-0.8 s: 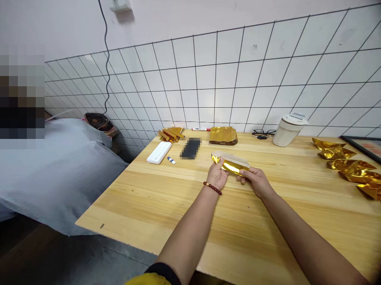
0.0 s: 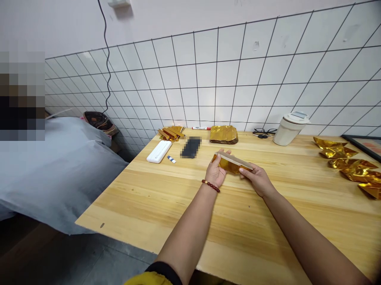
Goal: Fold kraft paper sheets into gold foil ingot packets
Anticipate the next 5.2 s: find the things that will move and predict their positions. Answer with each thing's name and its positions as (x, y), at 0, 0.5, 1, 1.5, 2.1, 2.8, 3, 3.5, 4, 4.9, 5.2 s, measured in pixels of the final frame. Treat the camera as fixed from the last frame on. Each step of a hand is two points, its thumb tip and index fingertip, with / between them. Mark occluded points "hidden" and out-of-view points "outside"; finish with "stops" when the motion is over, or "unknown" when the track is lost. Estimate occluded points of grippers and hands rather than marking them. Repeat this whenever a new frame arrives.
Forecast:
folded gold foil paper sheet: (232, 163) (236, 161) (237, 162) (231, 165) (234, 163) (226, 165) (230, 167) (234, 171) (234, 174) stops
left hand: (220, 153)/(222, 149) (229, 156)/(231, 156) (229, 156)/(233, 157) (222, 158)/(222, 155) (227, 163)/(217, 155) (241, 189)/(236, 171) (241, 189)/(237, 168) (242, 192)/(235, 172) (235, 201)/(230, 177) stops
right hand: (239, 170)/(239, 167) (241, 167)/(243, 167) (245, 165)/(246, 162) (239, 169)/(238, 168) (245, 164)/(251, 158) (236, 173)/(234, 161) (231, 179)/(230, 169) (240, 184)/(243, 173) (237, 194)/(245, 176) (238, 198)/(242, 175) (244, 196)/(250, 175)

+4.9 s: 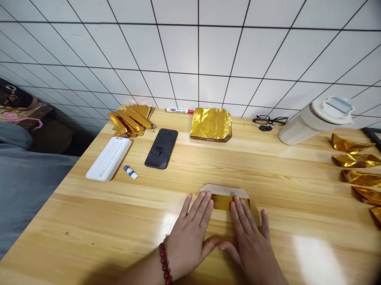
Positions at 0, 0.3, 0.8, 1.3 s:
left hand: (219, 240)/(215, 202) (218, 241)/(214, 202) (251, 283)/(243, 218) (231, 266)/(225, 207)
right hand: (223, 236)/(232, 204) (231, 234)/(242, 202) (236, 230)/(243, 203) (231, 232)/(244, 202)

